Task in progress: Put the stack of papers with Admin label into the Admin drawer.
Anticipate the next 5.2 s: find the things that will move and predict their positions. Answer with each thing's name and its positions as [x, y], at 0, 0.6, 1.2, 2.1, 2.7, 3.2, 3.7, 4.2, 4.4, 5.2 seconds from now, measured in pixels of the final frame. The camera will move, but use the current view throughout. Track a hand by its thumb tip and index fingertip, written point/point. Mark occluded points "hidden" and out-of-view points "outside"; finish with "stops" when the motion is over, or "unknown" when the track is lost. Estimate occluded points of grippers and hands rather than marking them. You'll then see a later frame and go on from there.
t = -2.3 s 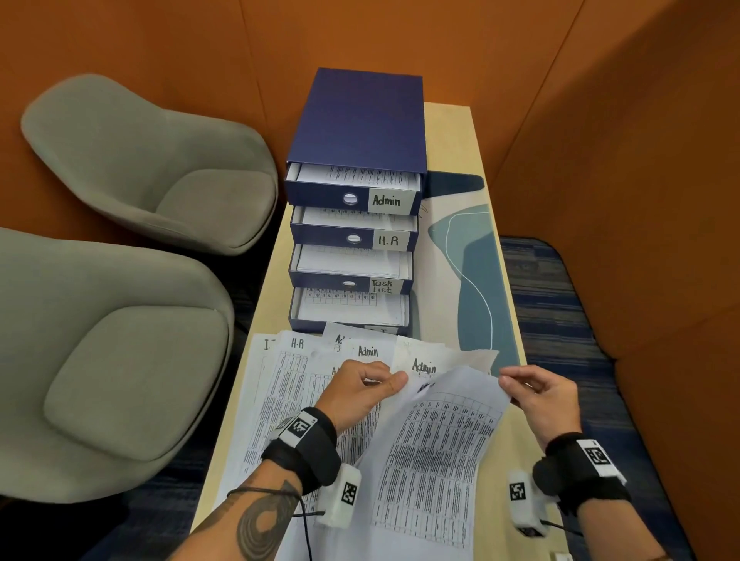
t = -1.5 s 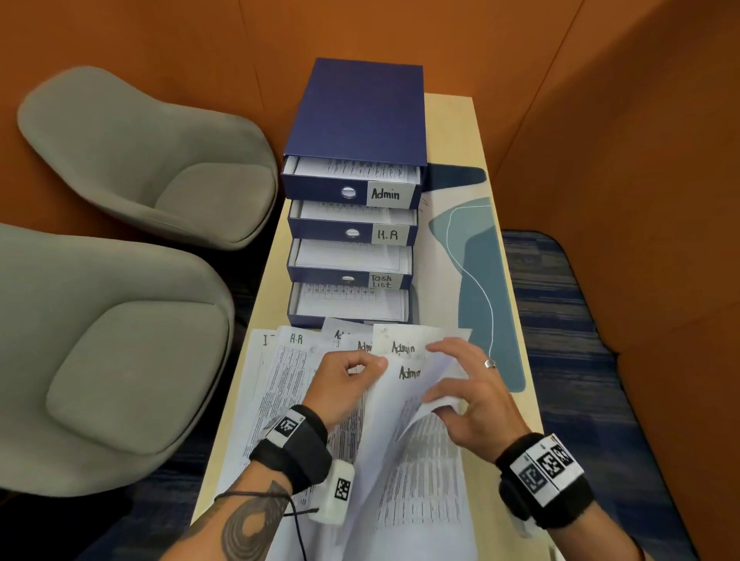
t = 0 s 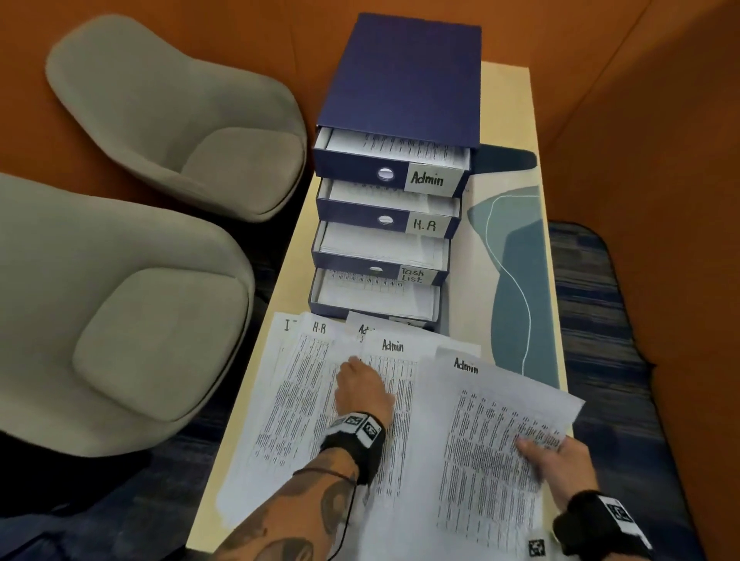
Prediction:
stack of papers labeled Admin: [474, 463] [470, 476] [463, 476] [454, 482] [448, 481] [438, 483] [444, 481] [440, 483] [443, 483] [436, 490]
left hand: [390, 393]/[352, 359] [416, 410]/[404, 419] [329, 390]/[325, 396] [352, 376]/[336, 359] [386, 445]/[366, 416] [386, 410]/[388, 391] [396, 411]/[381, 408] [371, 394]/[350, 410] [379, 410]/[362, 409] [356, 386]/[376, 353]
right hand: [517, 445]/[523, 434] [517, 453]/[519, 440] [520, 456]/[522, 440] [503, 468]/[504, 456] [507, 482]/[503, 466] [495, 474]/[502, 442] [497, 465]/[504, 434] [499, 460]/[505, 445] [505, 464]/[502, 441] [502, 463]/[510, 455]

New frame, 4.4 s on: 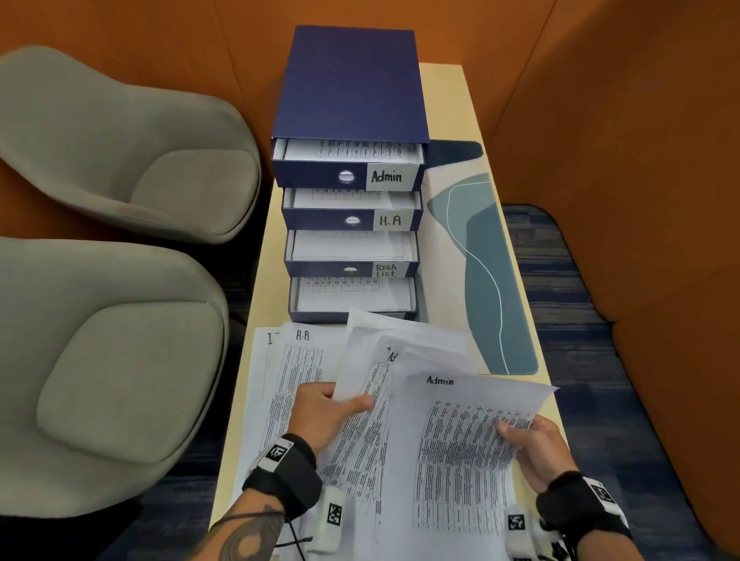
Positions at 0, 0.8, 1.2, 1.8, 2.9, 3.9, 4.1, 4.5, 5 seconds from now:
left hand: [375, 403]/[358, 406] [349, 384]/[364, 348] [384, 397]/[383, 400] [364, 387]/[364, 385] [396, 408]/[386, 400] [391, 397]/[402, 391] [401, 404]/[397, 416] [367, 375]/[357, 378] [391, 386]/[401, 379]
right hand: [499, 432]/[492, 411] [496, 430]/[502, 422] [496, 418]/[495, 399] [509, 431]/[504, 410] [508, 425]/[502, 401] [510, 423]/[505, 404] [506, 419]/[501, 401] [516, 430]/[510, 417] [506, 414]/[501, 400]

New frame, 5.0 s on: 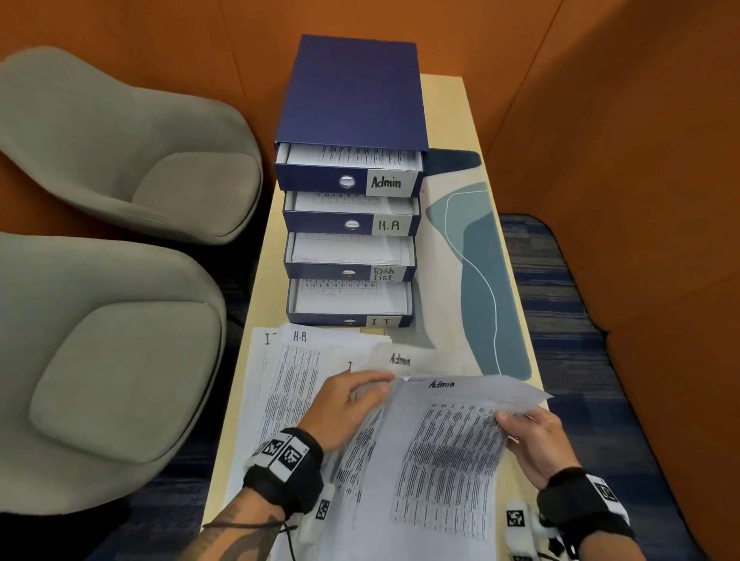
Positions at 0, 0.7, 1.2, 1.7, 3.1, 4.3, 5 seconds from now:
stack of papers labeled Admin: [434, 467] [431, 464] [430, 468] [424, 479] [425, 483] [425, 479] [427, 467]
left hand: [386, 386]/[396, 380] [356, 372]/[360, 381] [372, 393]/[374, 392] [392, 375]/[383, 404] [393, 417]/[390, 420] [384, 393]/[378, 403] [373, 357]/[389, 377]
right hand: [498, 417]/[494, 404] [522, 419]/[517, 407] [495, 415]/[489, 396] [485, 414]/[483, 406] [486, 418]/[483, 413] [486, 417]/[485, 412] [486, 405]/[486, 394]

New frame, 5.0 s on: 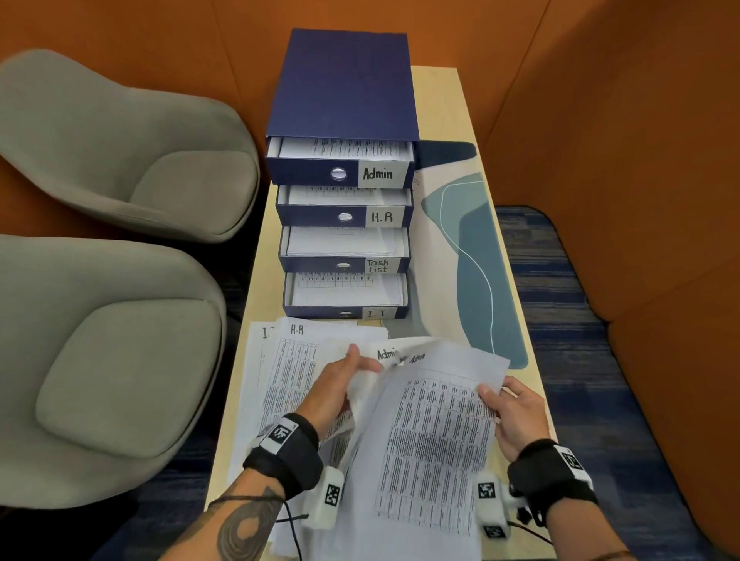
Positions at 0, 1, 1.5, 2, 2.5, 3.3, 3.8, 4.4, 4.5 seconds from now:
stack of papers labeled Admin: [422, 453] [408, 457] [410, 466] [410, 466] [420, 445] [424, 457] [439, 384] [403, 359] [406, 357]
left hand: [367, 346]/[384, 367] [382, 404]/[389, 405] [361, 410]/[347, 369] [347, 384]/[345, 388] [399, 405]/[380, 427] [362, 377]/[371, 382] [337, 398]/[332, 381] [344, 385]/[321, 361] [338, 381]/[315, 360]
right hand: [482, 393]/[482, 382] [461, 392]/[442, 376] [475, 404]/[455, 396] [475, 404]/[456, 394] [460, 367]/[458, 361] [476, 379]/[470, 357] [529, 351]/[535, 332] [481, 361]/[488, 352] [488, 362]/[492, 350]

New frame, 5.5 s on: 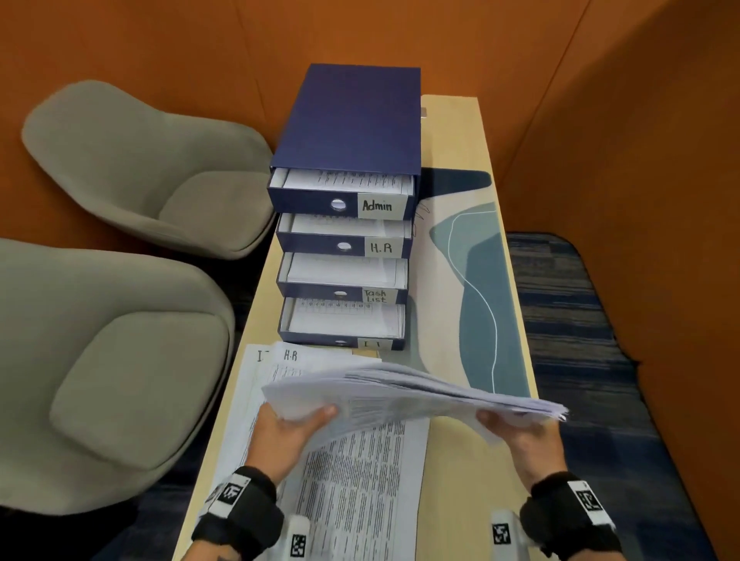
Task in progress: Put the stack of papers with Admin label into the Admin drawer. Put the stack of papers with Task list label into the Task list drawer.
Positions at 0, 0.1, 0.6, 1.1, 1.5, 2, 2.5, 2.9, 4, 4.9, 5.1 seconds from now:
stack of papers labeled Admin: [410, 399] [407, 404] [425, 387] [384, 350] [373, 312] [358, 249] [358, 233] [354, 194] [345, 186] stops
left hand: [334, 414]/[321, 396] [333, 420]/[319, 400] [358, 380]/[304, 297] [346, 321]/[341, 320] [303, 296]/[316, 291] [284, 190]/[294, 180] [286, 208]/[292, 213] [282, 181]/[291, 192] [288, 242]/[276, 232] [325, 417]/[313, 391] [330, 418]/[315, 393]
right hand: [480, 416]/[491, 405] [477, 422]/[487, 409] [494, 379]/[499, 378] [458, 325]/[472, 295] [407, 297]/[408, 268] [389, 268]/[395, 230] [412, 254]/[404, 232] [412, 200]/[403, 194] [342, 251]/[344, 208] [378, 334]/[386, 316] [408, 428]/[433, 398]

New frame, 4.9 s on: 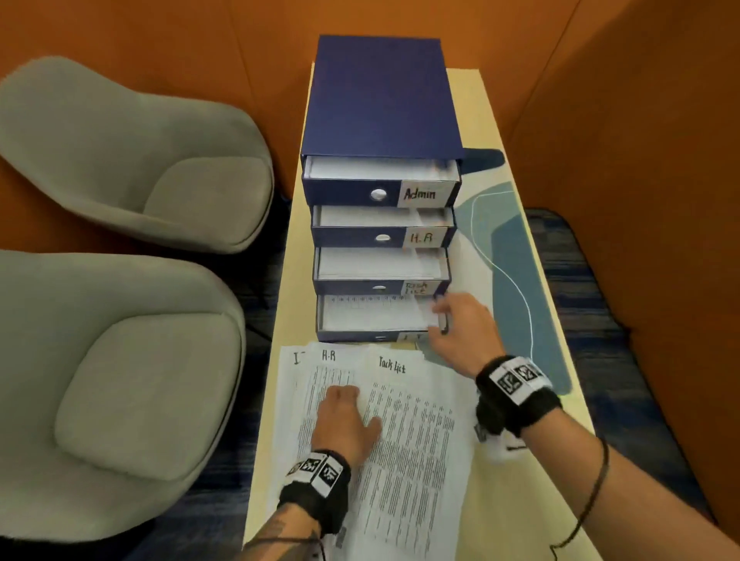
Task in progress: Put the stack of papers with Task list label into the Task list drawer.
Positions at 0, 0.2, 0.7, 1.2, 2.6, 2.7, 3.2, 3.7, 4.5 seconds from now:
stack of papers labeled Task list: [405, 460] [405, 460] [432, 480] [473, 466] [503, 484] [501, 487] [486, 481] [498, 491] [491, 494]
left hand: [377, 415]/[358, 389] [380, 415]/[359, 390] [410, 436]/[394, 426] [390, 423]/[360, 394] [403, 427]/[397, 416] [412, 428]/[404, 413] [436, 411]/[420, 405] [387, 412]/[375, 414] [413, 405]/[413, 413]
right hand: [432, 329]/[436, 310] [459, 418]/[478, 385] [491, 424]/[500, 421] [549, 413]/[550, 401] [557, 448]/[556, 429] [557, 445]/[553, 427] [530, 431]/[520, 413] [547, 452]/[553, 429] [539, 451]/[526, 411]

